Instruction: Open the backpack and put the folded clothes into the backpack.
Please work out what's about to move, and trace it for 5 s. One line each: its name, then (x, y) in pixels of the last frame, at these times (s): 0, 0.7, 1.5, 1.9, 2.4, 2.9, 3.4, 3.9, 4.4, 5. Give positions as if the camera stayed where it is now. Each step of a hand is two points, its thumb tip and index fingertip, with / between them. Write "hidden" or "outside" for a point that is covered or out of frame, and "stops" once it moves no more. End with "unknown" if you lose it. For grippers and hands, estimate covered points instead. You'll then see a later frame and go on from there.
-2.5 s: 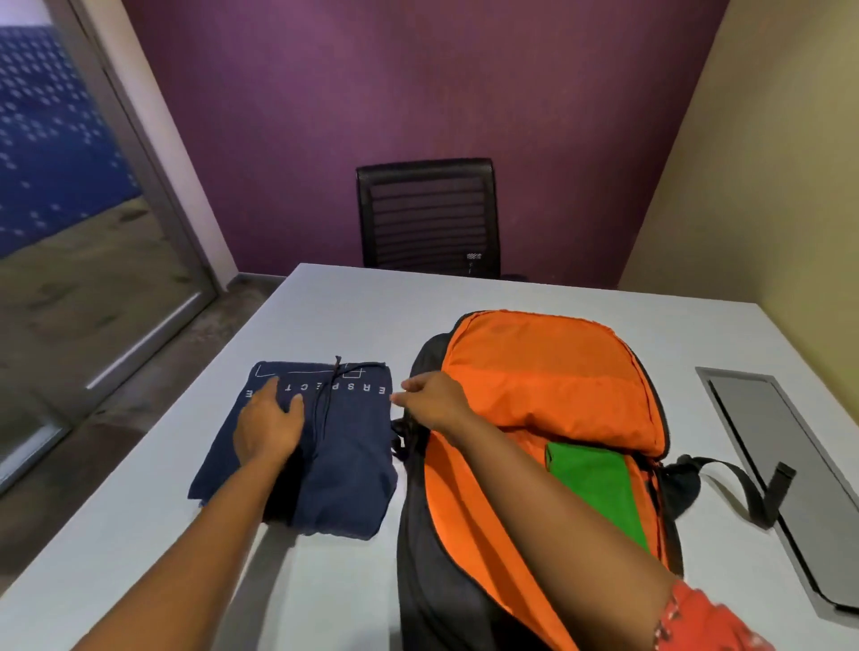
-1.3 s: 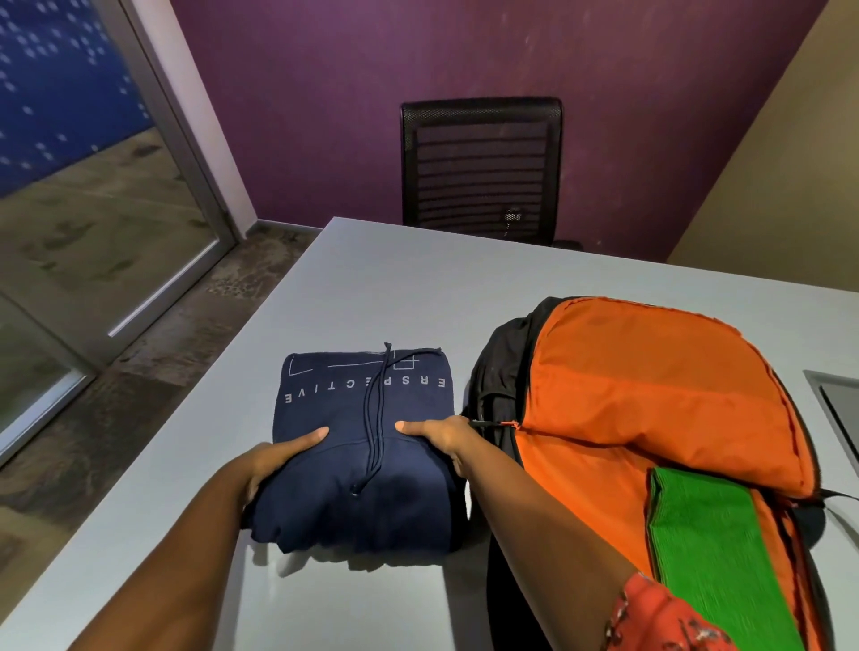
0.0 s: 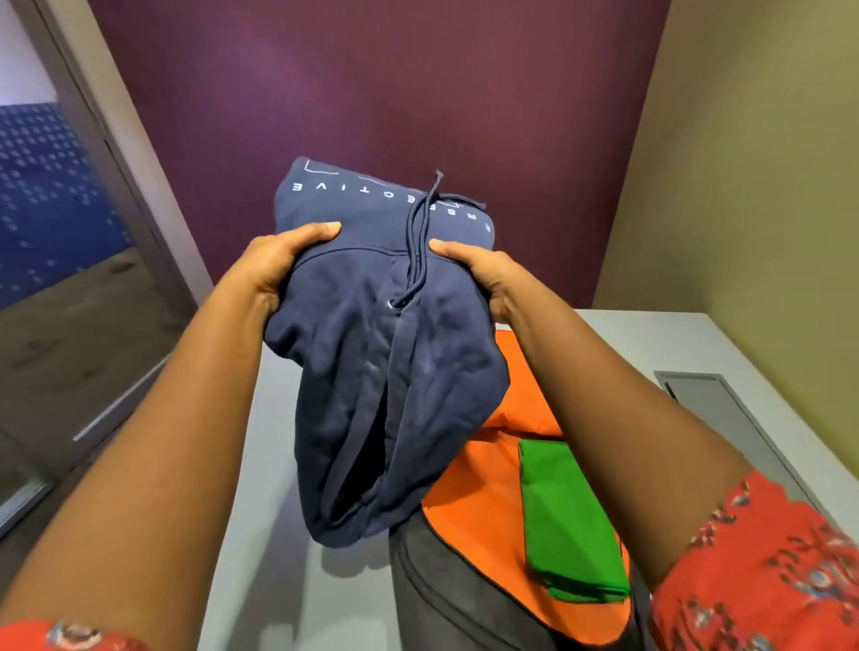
folded navy hoodie: (383, 329) (552, 371) (536, 518) (522, 510) (511, 528) (508, 529) (449, 560) (449, 560) (439, 561) (459, 580)
gray and orange backpack: (510, 497) (510, 497) (510, 497) (510, 497) (509, 488) (528, 494) (521, 514) stops
left hand: (344, 226)/(336, 237) (506, 338)/(491, 332) (498, 498)/(439, 456) (430, 380)/(425, 378) (467, 326)/(462, 342) (468, 340)/(487, 342) (442, 437)/(452, 403) (421, 496)/(389, 457) (414, 570)/(393, 514) (423, 550)/(424, 484)
right hand: (421, 245)/(435, 264) (601, 349)/(600, 350) (550, 480)/(610, 409) (495, 549)/(499, 430) (526, 601)/(498, 466) (515, 524)/(500, 445) (454, 493)/(444, 456) (487, 542)/(478, 525) (454, 544)/(460, 477) (459, 582)/(457, 557)

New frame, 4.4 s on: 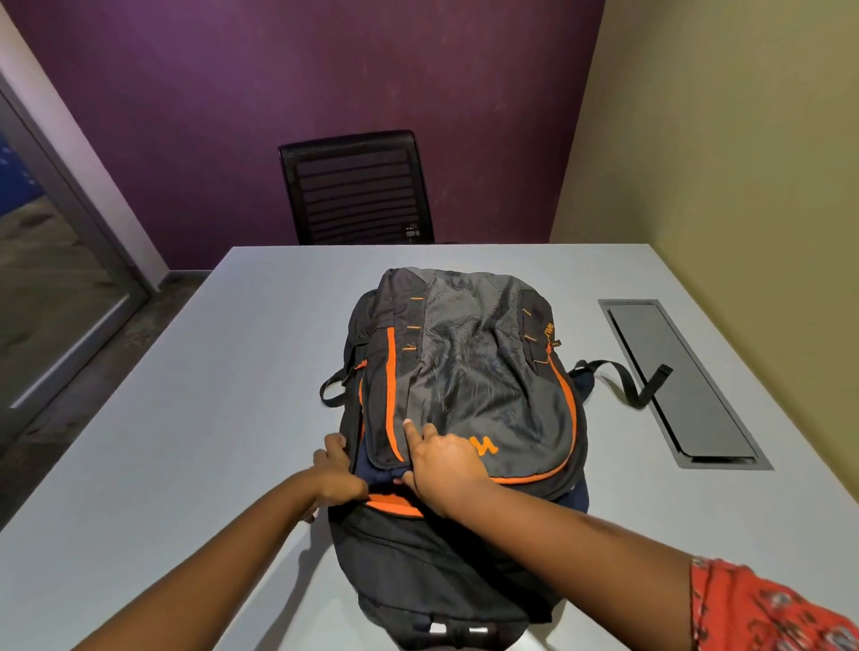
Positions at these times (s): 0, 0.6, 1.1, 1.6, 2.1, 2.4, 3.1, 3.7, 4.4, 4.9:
folded navy hoodie: (378, 477) (391, 488) stops
gray and orange backpack: (463, 436) (461, 424) (457, 413) (456, 414) (458, 424) (460, 432) (460, 442) (458, 442) (465, 444) (444, 436)
left hand: (365, 491)/(344, 445) (368, 471)/(371, 415) (343, 364)/(347, 348) (342, 373)/(340, 380) (343, 446)/(341, 450) (352, 509)/(346, 509) (378, 506)/(372, 516) (366, 438)/(354, 439) (369, 429)/(355, 447) (340, 412)/(332, 428)
right hand: (399, 464)/(405, 404) (404, 496)/(403, 475) (390, 462)/(383, 374) (398, 482)/(383, 391) (399, 486)/(382, 393) (399, 486)/(384, 393) (360, 463)/(397, 495) (371, 496)/(388, 510) (383, 510)/(400, 512) (441, 525)/(453, 518)

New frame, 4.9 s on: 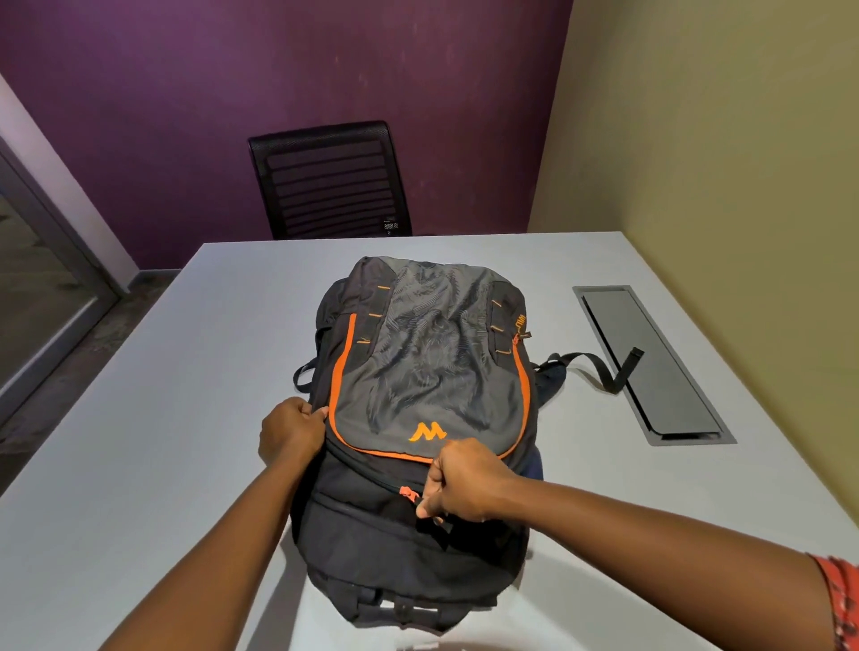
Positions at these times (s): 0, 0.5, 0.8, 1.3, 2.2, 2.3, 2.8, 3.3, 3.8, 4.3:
gray and orange backpack: (420, 423) (415, 421) (424, 420) (414, 414) (402, 417) (405, 417) (405, 421) (402, 420) (406, 421) (407, 414)
left hand: (318, 405)/(310, 421) (305, 401)/(297, 413) (500, 415)/(457, 393) (505, 466)/(484, 472) (465, 471)/(482, 434) (469, 466)/(484, 428) (470, 456)/(490, 422) (470, 511)/(478, 439) (473, 504)/(484, 442) (499, 485)/(512, 433)
right hand: (420, 510)/(432, 503) (505, 509)/(509, 512) (532, 488)/(544, 488) (496, 449)/(492, 461) (499, 472)/(510, 472) (506, 460)/(512, 458) (458, 531)/(471, 522) (506, 502)/(513, 503) (539, 448)/(534, 448) (525, 462)/(526, 455)

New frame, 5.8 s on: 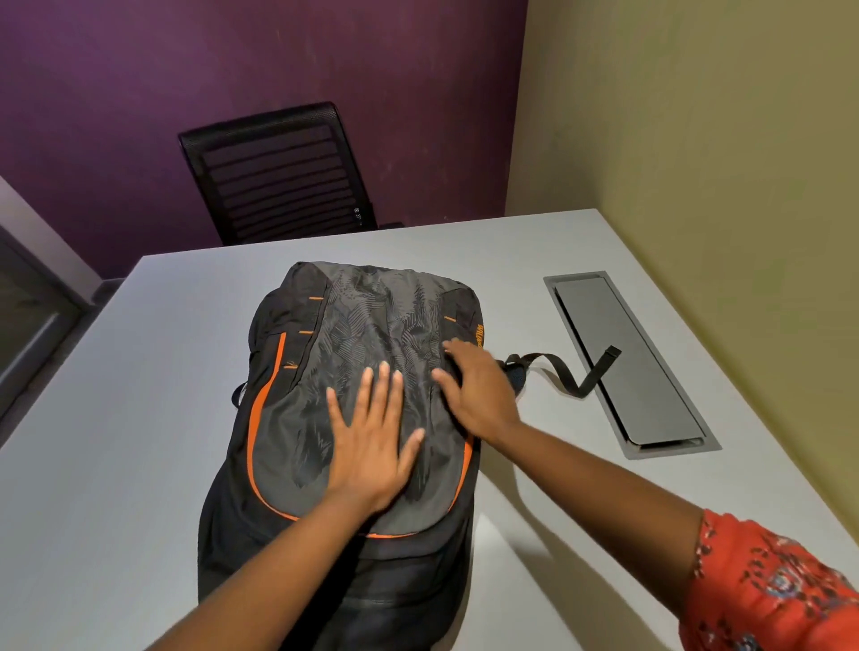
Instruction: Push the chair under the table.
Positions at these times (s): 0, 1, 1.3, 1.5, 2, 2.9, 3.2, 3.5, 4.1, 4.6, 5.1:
gray and orange backpack: (352, 450) (343, 461) (342, 467) (343, 470) (413, 455) (770, 409) (776, 393) (755, 394) (721, 403) (723, 403) (747, 360)
left hand: (413, 421)/(386, 376) (334, 430)/(339, 392) (334, 435)/(341, 396) (337, 437)/(343, 396) (414, 433)/(379, 378) outside/(792, 358) (834, 503)/outside (800, 463)/(821, 341) (813, 473)/outside outside/(843, 363) (754, 494)/(712, 360)
right hand: (424, 370)/(440, 345) (399, 493)/(466, 467) (383, 542)/(441, 508) (412, 543)/(452, 523) (527, 476)/(538, 459) (807, 138)/(769, 127) outside/(815, 152) outside outside outside outside

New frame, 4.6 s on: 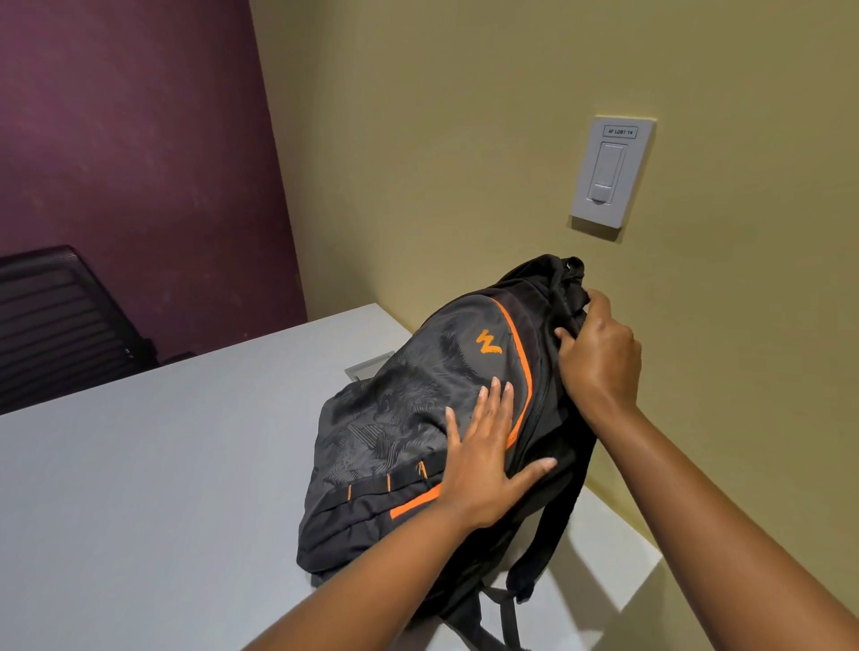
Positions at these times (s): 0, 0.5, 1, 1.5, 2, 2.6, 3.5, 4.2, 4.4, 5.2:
gray and orange backpack: (450, 430) (447, 398) (523, 370) (531, 377) (544, 374) (551, 384) outside outside outside hidden
left hand: (550, 463)/(499, 380) (499, 485)/(440, 402) (573, 469)/(534, 382) (578, 492)/(528, 398) (554, 514)/(506, 419) (498, 495)/(464, 428) outside/(79, 601) unknown
right hand: (566, 324)/(592, 290) (547, 236)/(549, 199) (630, 217)/(622, 179) (616, 233)/(613, 189) (523, 314)/(540, 253) (528, 329)/(547, 273) (263, 540)/(292, 444) outside unknown

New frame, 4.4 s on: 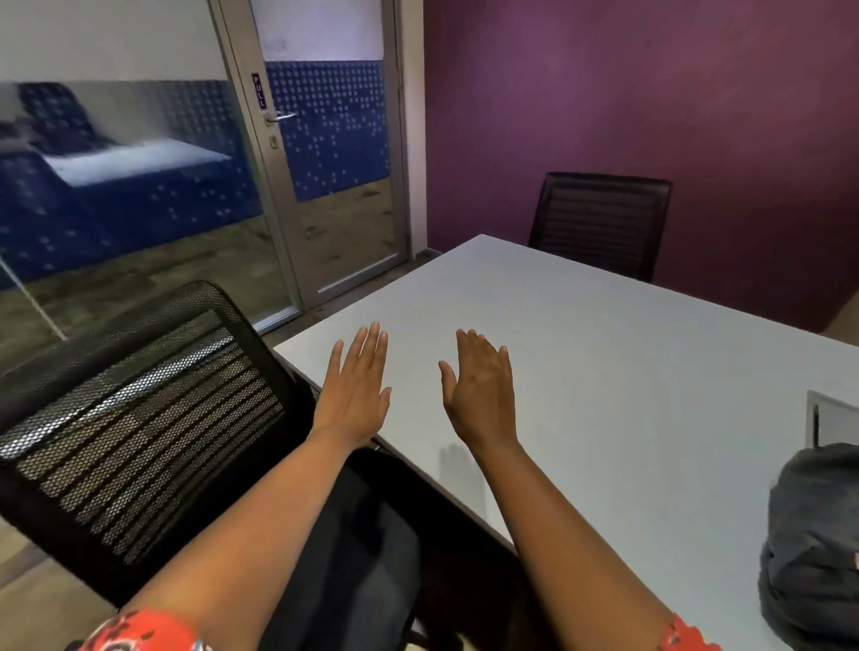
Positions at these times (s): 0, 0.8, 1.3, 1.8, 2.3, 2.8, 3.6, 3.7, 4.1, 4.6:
black mesh office chair: (195, 463) (195, 463) (195, 463) (189, 462) (183, 459) (160, 471) (166, 515) (169, 520) (205, 544) (283, 543)
left hand: (390, 375)/(374, 325) (166, 405)/(122, 349) outside outside outside outside (23, 383)/(48, 357) (49, 395)/(71, 365) (90, 407)/(112, 369) (152, 425)/(194, 382)
right hand: (439, 365)/(456, 335) (192, 390)/(209, 345) (46, 388)/(70, 347) outside/(16, 382) outside outside outside outside outside (52, 547)/(77, 538)

